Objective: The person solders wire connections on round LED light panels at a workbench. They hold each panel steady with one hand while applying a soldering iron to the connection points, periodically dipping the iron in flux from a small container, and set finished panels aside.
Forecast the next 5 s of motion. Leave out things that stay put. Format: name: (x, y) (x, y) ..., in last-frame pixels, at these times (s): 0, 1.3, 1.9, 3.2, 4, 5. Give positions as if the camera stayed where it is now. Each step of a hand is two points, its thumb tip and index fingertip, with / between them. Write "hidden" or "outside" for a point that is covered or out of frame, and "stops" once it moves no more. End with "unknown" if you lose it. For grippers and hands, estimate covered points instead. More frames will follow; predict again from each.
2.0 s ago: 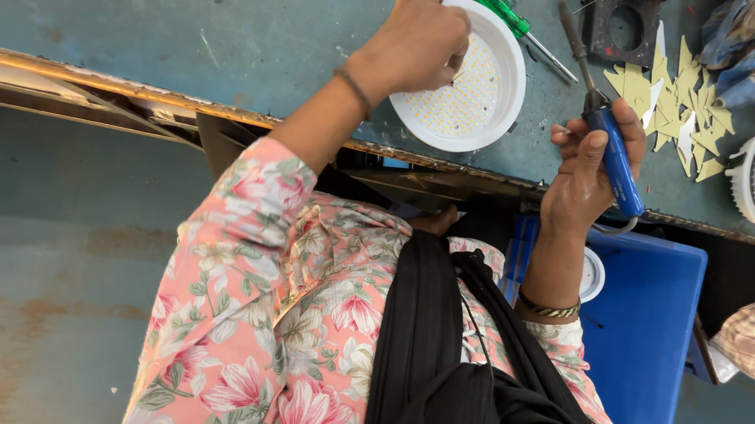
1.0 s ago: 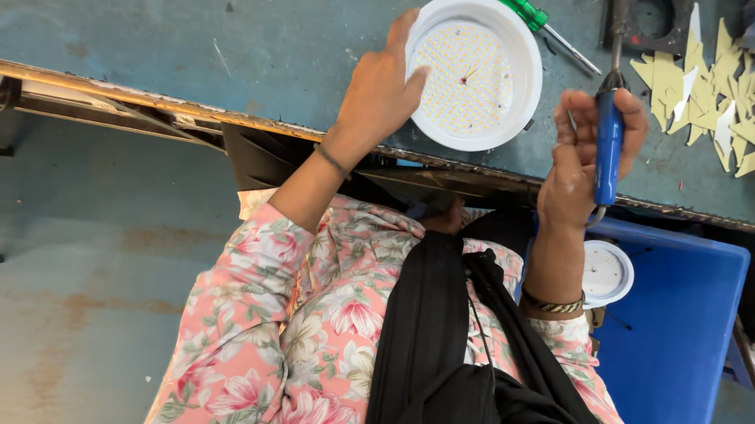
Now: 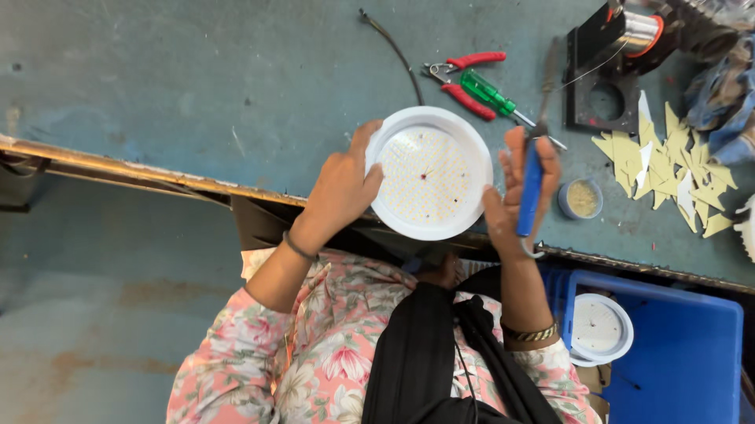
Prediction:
round white LED light panel: (427, 173) (430, 176) (397, 159) (441, 150) (449, 149) (450, 155)
blue-handled soldering iron: (536, 150) (513, 169) (501, 172) (506, 136) (648, 201) (656, 196)
left hand: (379, 164)/(376, 114) (421, 202)/(420, 183) (411, 166)/(410, 157) (443, 159)/(435, 156) (435, 157)/(434, 157) (442, 164)/(438, 162)
right hand: (488, 187)/(542, 145) (477, 206)/(509, 170) (449, 199)/(497, 170) (488, 185)/(499, 139) (563, 207)/(633, 194) (559, 211)/(645, 200)

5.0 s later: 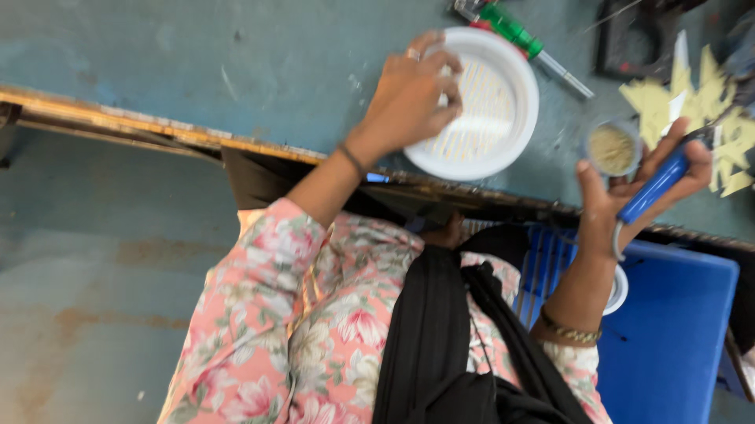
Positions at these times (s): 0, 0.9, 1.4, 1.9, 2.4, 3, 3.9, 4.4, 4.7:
round white LED light panel: (465, 104) (474, 135) stops
blue-handled soldering iron: (687, 151) (553, 123) (553, 130) (554, 127) (558, 128) (678, 154) (694, 176) (662, 178) (610, 137)
small blue flux container: (612, 148) (502, 140) (501, 147) (500, 145) (501, 146) (592, 147) (613, 160) (613, 160) hidden
left hand: (455, 114)/(451, 112) (465, 143)/(465, 135) (469, 145)/(466, 136) (469, 145)/(466, 135) (466, 142)/(463, 136) (461, 142)/(458, 143) stops
right hand: (576, 166)/(674, 155) (484, 163)/(536, 128) (485, 173)/(534, 137) (485, 170)/(536, 134) (488, 175)/(541, 136) (562, 172)/(650, 161) (612, 173)/(678, 172) (664, 163)/(658, 158) (579, 124)/(580, 129)

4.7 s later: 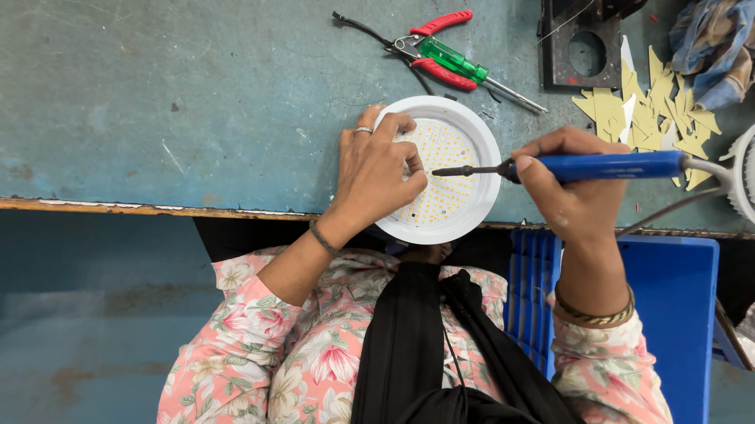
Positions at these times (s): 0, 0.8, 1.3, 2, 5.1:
blue-handled soldering iron: (554, 168) (540, 157) (543, 156) (563, 156) (564, 142)
right hand: (524, 157)/(526, 160) (503, 150)/(505, 150) (509, 148)/(512, 147) (530, 144)/(531, 148) (502, 147)/(548, 136)

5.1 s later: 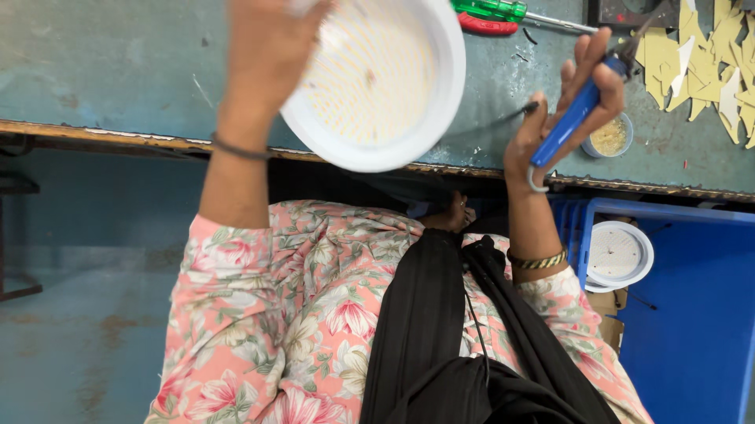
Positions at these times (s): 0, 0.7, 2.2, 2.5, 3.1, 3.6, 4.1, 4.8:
round white LED light panel: hidden (426, 140) (482, 97) (478, 96) (472, 96) (470, 96) (472, 95) (469, 103)
blue-handled soldering iron: (605, 80) (521, 115) (606, 91) (602, 85) (585, 88) (583, 90) (578, 91) (571, 99)
right hand: (535, 90)/(587, 74) (472, 156)/(508, 125) (535, 128)/(594, 94) (531, 127)/(589, 93) (524, 127)/(576, 93) (521, 127)/(573, 93) (513, 130)/(567, 94) (513, 135)/(563, 96)

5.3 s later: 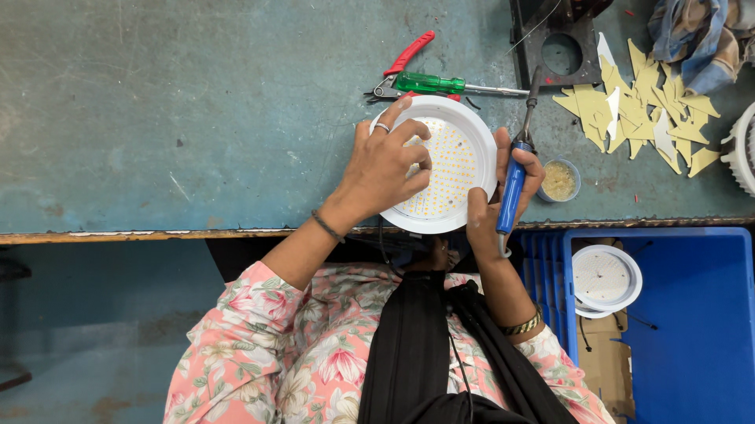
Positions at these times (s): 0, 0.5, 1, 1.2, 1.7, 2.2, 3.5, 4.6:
round white LED light panel: (432, 164) (432, 163) (446, 157) (463, 163) (465, 166) (471, 169) (467, 173) (466, 172)
blue-handled soldering iron: (519, 153) (620, 182) (636, 180) (656, 162) (584, 132) (555, 142) (525, 157) (534, 156)
small blue flux container: (558, 180) (558, 180) (569, 175) (575, 176) (523, 167) (509, 170) (485, 179) (486, 178)
left hand: (424, 173)/(417, 173) (419, 171)/(413, 173) (434, 166)/(428, 168) (452, 168)/(447, 172) (456, 175)/(452, 179) (461, 175)/(456, 170) stops
right hand: (475, 188)/(513, 153) (528, 197)/(593, 183) (549, 184)/(622, 170) (554, 195)/(638, 175) (507, 192)/(568, 156) (499, 195)/(540, 154) (483, 201)/(507, 170) (482, 202)/(515, 169)

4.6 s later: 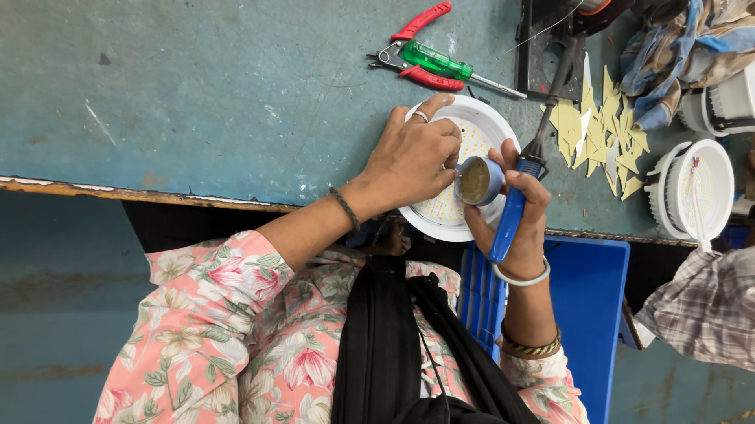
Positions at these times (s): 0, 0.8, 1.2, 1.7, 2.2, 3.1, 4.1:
round white LED light panel: (454, 168) (455, 167) (450, 170) (447, 173) (444, 174) (448, 170) (402, 184)
blue-handled soldering iron: (528, 167) (599, 177) (624, 193) (608, 204) (602, 207) (532, 188) (561, 164)
small blue flux container: (480, 180) (530, 178) (553, 185) (544, 192) (542, 197) (535, 193) (535, 193)
left hand: (450, 175)/(444, 168) (446, 168)/(440, 167) (443, 172)/(437, 171) (436, 179)/(437, 177) (434, 182)/(430, 179) (427, 180)/(429, 176) (394, 188)/(390, 183)
right hand: (464, 201)/(511, 177) (505, 199)/(577, 185) (530, 198)/(605, 198) (526, 202)/(592, 205) (526, 204)/(586, 207) (471, 211)/(527, 192) (576, 156)/(560, 152)

